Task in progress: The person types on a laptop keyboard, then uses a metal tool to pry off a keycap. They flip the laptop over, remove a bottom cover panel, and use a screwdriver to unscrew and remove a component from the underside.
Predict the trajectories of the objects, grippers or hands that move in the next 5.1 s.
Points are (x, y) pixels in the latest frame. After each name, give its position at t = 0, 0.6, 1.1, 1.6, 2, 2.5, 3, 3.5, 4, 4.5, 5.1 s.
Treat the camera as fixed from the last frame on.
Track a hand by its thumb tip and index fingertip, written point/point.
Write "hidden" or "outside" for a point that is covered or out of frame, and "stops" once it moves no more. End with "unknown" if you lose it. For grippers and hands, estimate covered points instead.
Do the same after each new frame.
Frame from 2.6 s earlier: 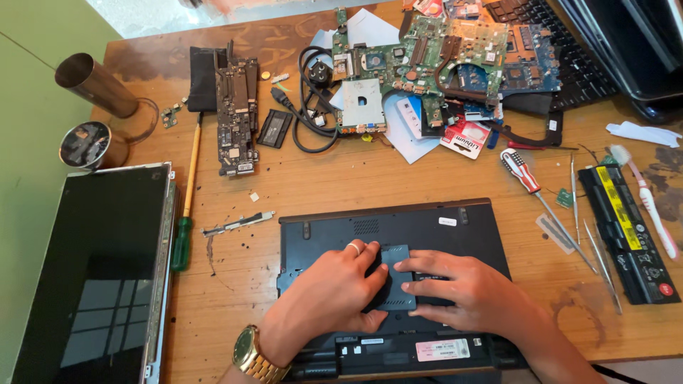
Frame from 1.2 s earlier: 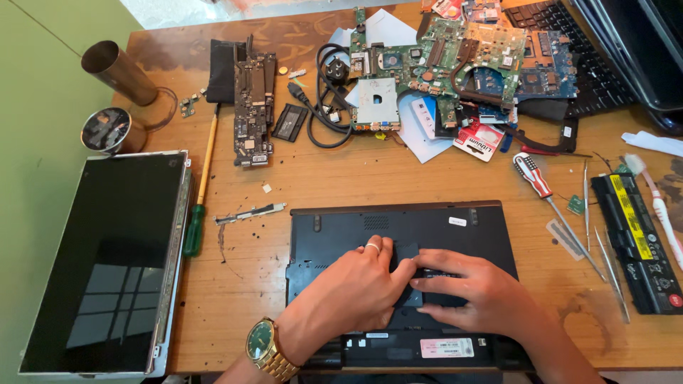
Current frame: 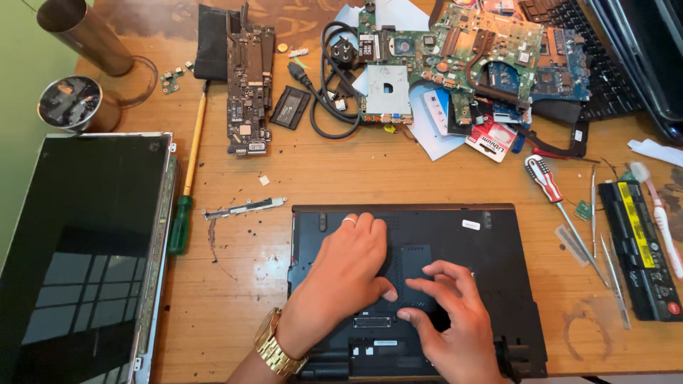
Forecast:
black rectangular cover panel: (410, 276) (409, 271) (402, 280) (459, 254) (449, 258) (455, 270) (456, 275) (456, 275) (447, 269) (443, 260) (460, 323)
left hand: (392, 299)/(375, 246) (405, 275)/(378, 235) (402, 252)/(377, 249) (381, 222)/(383, 231) (410, 273)/(395, 242) (423, 301)/(401, 255) (420, 297)/(406, 257) (414, 291)/(413, 260) (404, 284)/(399, 275) (400, 262)/(400, 269) (405, 314)/(411, 308)
right hand: (401, 312)/(413, 285) (399, 304)/(415, 277) (402, 325)/(410, 293) (489, 258)/(489, 254) (479, 263)/(477, 258) (484, 278)/(477, 269) (482, 284)/(478, 272) (484, 282)/(477, 274) (477, 280)/(472, 269) (468, 277)/(461, 268) (440, 336)/(429, 309)

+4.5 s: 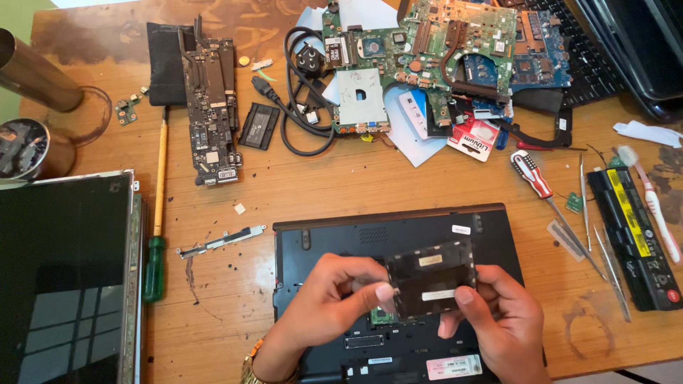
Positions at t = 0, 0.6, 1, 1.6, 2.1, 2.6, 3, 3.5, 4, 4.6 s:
black rectangular cover panel: (432, 278) (456, 346) (465, 319) (451, 303) (438, 299) (394, 293) (394, 299) (383, 291) (373, 292) (373, 293)
left hand: (387, 290)/(388, 297) (397, 349)/(403, 341) (346, 237)/(335, 213) (348, 248)/(327, 227) (338, 236)/(330, 219) (349, 243)/(348, 243) (332, 235)/(330, 238) (337, 234)/(333, 239) (362, 268)/(355, 262) (366, 273)/(361, 267)
right hand: (460, 292)/(451, 280) (437, 356)/(423, 329) (466, 333)/(459, 295) (468, 306)/(458, 281) (452, 302)/(436, 280) (369, 325)/(386, 263) (375, 338)/(381, 272) (394, 331)/(380, 270) (399, 331)/(378, 287) (399, 323)/(381, 283)

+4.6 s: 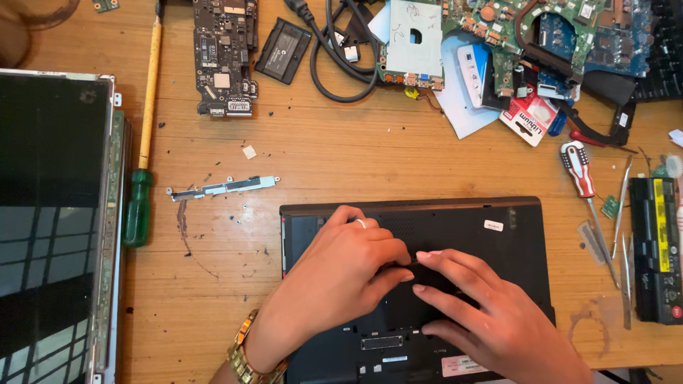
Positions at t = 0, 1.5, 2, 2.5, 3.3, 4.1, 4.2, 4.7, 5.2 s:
black rectangular cover panel: (408, 299) hidden (413, 280) (415, 278) (419, 288) (414, 274) (416, 275) stops
screwdriver with red and white handle: (589, 198) (589, 198) (589, 198) (589, 198) (589, 198) (562, 174) (600, 169) (486, 218) (462, 210)

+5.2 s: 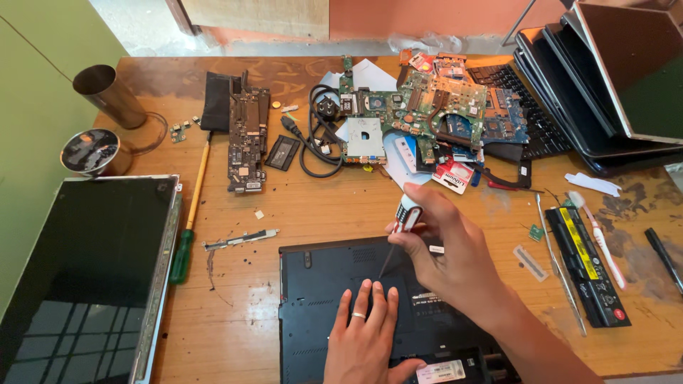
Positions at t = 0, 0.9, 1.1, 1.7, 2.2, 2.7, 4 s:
screwdriver with red and white handle: (400, 228) (404, 240) (395, 244) (377, 234) (381, 231) (392, 237) (400, 248)
left hand: (425, 366)/(389, 289) (387, 262)/(391, 253) (392, 269)/(392, 257) (388, 260)/(387, 256) (386, 257)/(393, 251) (392, 266)/(389, 255) (391, 266)/(392, 259)
right hand: (394, 241)/(411, 193) (396, 261)/(392, 254) (383, 260)/(395, 253) (399, 288)/(410, 263) (391, 285)/(395, 256) (379, 255)/(394, 250) (393, 251)/(393, 228)

